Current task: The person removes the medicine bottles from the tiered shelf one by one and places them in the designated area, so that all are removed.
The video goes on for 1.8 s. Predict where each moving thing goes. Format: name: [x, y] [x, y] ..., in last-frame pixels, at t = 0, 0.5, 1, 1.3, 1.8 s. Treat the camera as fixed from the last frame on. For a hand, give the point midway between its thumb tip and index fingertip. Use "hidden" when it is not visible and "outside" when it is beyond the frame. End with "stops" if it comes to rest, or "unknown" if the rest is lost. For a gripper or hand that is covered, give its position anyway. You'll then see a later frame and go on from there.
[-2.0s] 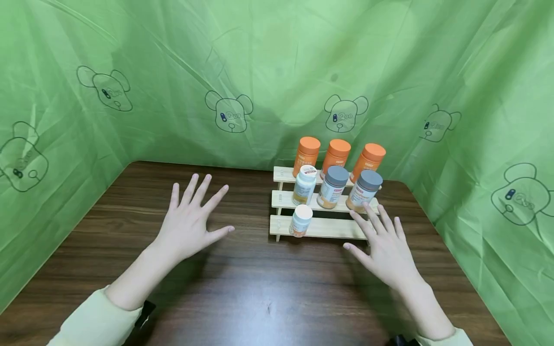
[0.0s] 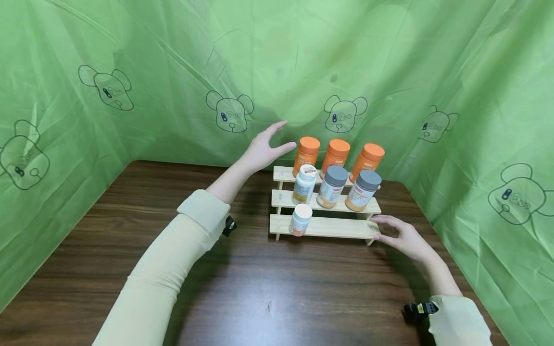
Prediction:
left hand: [290, 131] [306, 136] [310, 142] [310, 142] [302, 135]

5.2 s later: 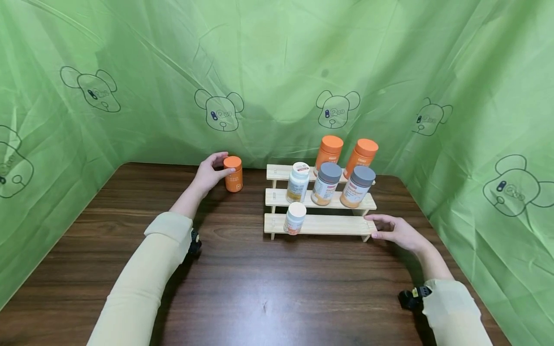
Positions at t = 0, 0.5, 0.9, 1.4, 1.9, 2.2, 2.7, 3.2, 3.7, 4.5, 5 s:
left hand: [228, 160] [230, 155] [239, 151] [262, 147] [286, 145] [301, 144] [316, 140] [326, 140] [332, 140] [333, 143] [328, 137]

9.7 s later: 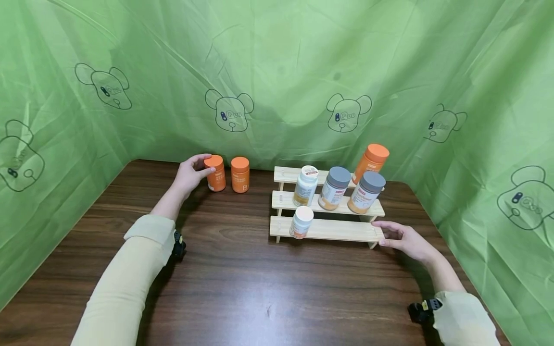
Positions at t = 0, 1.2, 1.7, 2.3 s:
left hand: [210, 161] [221, 147] [240, 137] [280, 125]

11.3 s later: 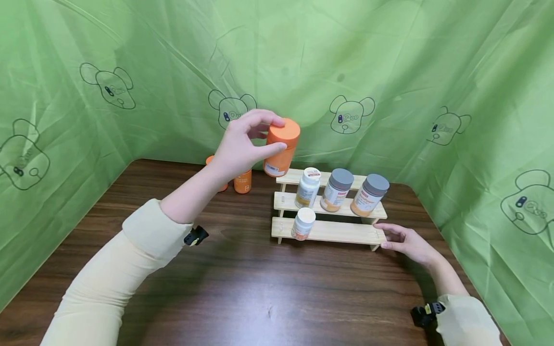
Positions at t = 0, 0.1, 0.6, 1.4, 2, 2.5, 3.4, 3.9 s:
orange medicine bottle: [280, 147] [275, 149] [253, 156] [220, 166] [201, 168] [192, 167] [190, 170] [193, 173]
left hand: [283, 134] [277, 135] [253, 144] [214, 155] [195, 158] [185, 157] stops

